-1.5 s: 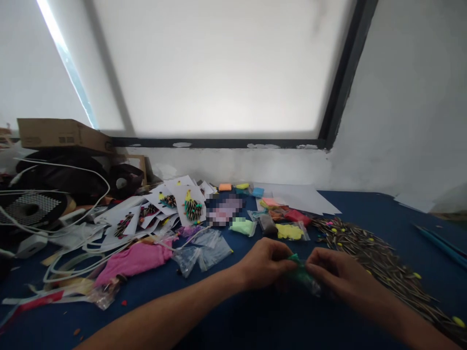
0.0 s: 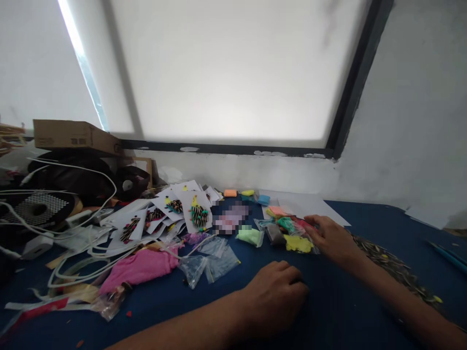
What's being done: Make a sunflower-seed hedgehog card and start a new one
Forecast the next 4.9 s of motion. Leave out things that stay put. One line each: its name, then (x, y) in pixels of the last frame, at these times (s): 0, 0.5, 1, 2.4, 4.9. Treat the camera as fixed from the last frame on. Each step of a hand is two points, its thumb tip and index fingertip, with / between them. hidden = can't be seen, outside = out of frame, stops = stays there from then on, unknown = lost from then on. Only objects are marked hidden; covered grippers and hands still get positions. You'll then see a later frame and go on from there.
white paper sheet: (306, 206) (306, 206) (312, 209) (329, 289) (305, 308)
left hand: (303, 299)/(304, 297) (300, 300)/(304, 298) (300, 297)/(304, 298) (295, 264)/(286, 259) (304, 309)/(295, 298)
right hand: (299, 227)/(299, 220) (307, 219)/(306, 211) (322, 212)/(323, 205) (339, 266)/(338, 268) unknown

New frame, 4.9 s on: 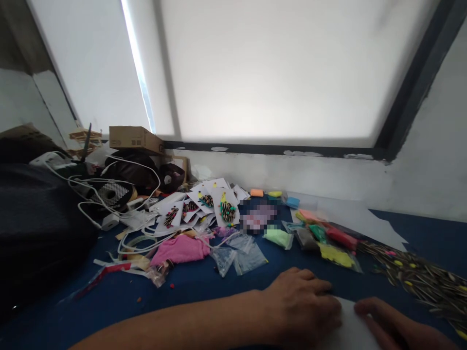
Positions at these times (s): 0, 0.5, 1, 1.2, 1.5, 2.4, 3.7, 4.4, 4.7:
white paper sheet: (344, 326) (344, 323) (344, 335) (341, 339) (340, 343) (331, 338) (339, 344) (334, 343) (334, 343)
black pen: hidden hidden hidden hidden outside outside outside (422, 342) (388, 327)
left hand: (342, 327)/(331, 314) outside/(348, 313) outside/(347, 310) outside/(348, 311) outside/(350, 315) outside/(331, 296) outside/(348, 314) outside outside

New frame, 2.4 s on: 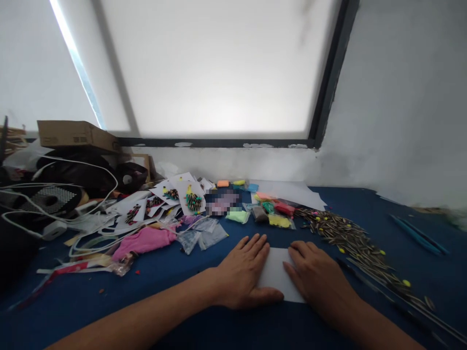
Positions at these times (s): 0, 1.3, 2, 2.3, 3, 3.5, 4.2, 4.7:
black pen: (362, 277) (358, 274) (303, 244) (288, 242) (281, 237) (281, 238) stops
left hand: (286, 301)/(273, 245) (286, 297)/(283, 253) (304, 261)/(305, 262) (302, 254)/(293, 268) (293, 253)/(279, 254) (294, 253)/(282, 254) (288, 259)/(282, 259) (289, 259)/(283, 259)
right hand: (289, 258)/(289, 256) (358, 274)/(362, 278) (300, 226)/(302, 246) (328, 273)/(335, 278) (332, 234)/(331, 242) (321, 226)/(323, 223) (338, 245)/(342, 245) (351, 242)/(351, 249)

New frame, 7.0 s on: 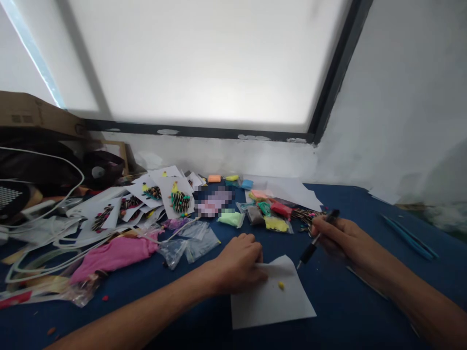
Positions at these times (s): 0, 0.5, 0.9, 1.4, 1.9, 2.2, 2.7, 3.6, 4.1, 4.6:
white paper sheet: (271, 291) (350, 329) (315, 311) (275, 278) (282, 279) (280, 283) (274, 280) (268, 281) stops
black pen: (317, 238) (359, 217) (384, 222) (303, 227) (295, 244) (298, 244) (290, 247) (282, 252) (287, 250) (283, 253)
left hand: (262, 275)/(258, 267) (330, 302)/(344, 289) (305, 276)/(316, 281) (275, 291)/(277, 261) (274, 300)/(264, 253) (272, 310)/(265, 253) (271, 313)/(257, 246) (267, 299)/(258, 247) (267, 302)/(257, 246) unknown
right hand: (310, 216)/(313, 236) (347, 193)/(349, 218) (367, 193)/(367, 227) (295, 226)/(293, 227) (285, 235)/(282, 243) (279, 241)/(288, 258) (270, 243)/(270, 261) (260, 254)/(270, 283) (263, 251)/(272, 278) (261, 255)/(269, 278)

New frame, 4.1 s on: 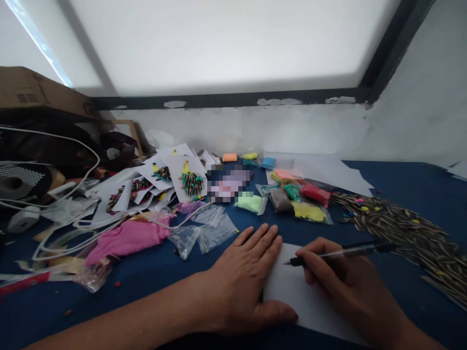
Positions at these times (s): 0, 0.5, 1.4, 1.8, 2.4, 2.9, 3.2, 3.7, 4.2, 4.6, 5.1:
black pen: (336, 254) (329, 257) (326, 259) (326, 258) (330, 257) (335, 256) (337, 254) (339, 254) stops
right hand: (298, 252)/(310, 287) (294, 257)/(305, 286) (293, 263)/(289, 275) (294, 262)/(296, 282) (299, 262)/(302, 281) (302, 257)/(306, 276) (305, 255)/(314, 284) (304, 254)/(316, 284) (305, 253)/(318, 288) (307, 251)/(320, 290) (309, 250)/(318, 284)

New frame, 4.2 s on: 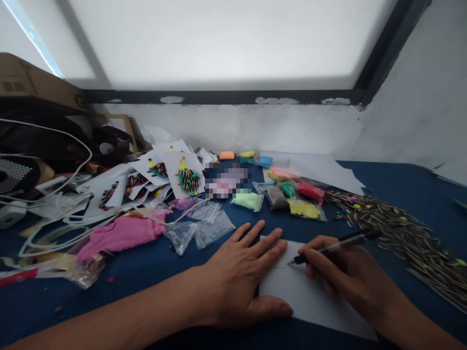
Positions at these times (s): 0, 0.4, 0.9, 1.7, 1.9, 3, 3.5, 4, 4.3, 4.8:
black pen: (332, 248) (333, 246) (334, 246) (336, 245) (337, 244) (347, 243) (354, 245) (373, 253) (388, 264) (413, 286)
right hand: (300, 247)/(312, 281) (302, 245)/(313, 283) (304, 245)/(311, 277) (304, 242)/(313, 277) (305, 242)/(312, 274) (311, 241)/(318, 270) (319, 241)/(326, 273) (331, 245)/(337, 276) (342, 255)/(350, 291) (354, 270)/(371, 317)

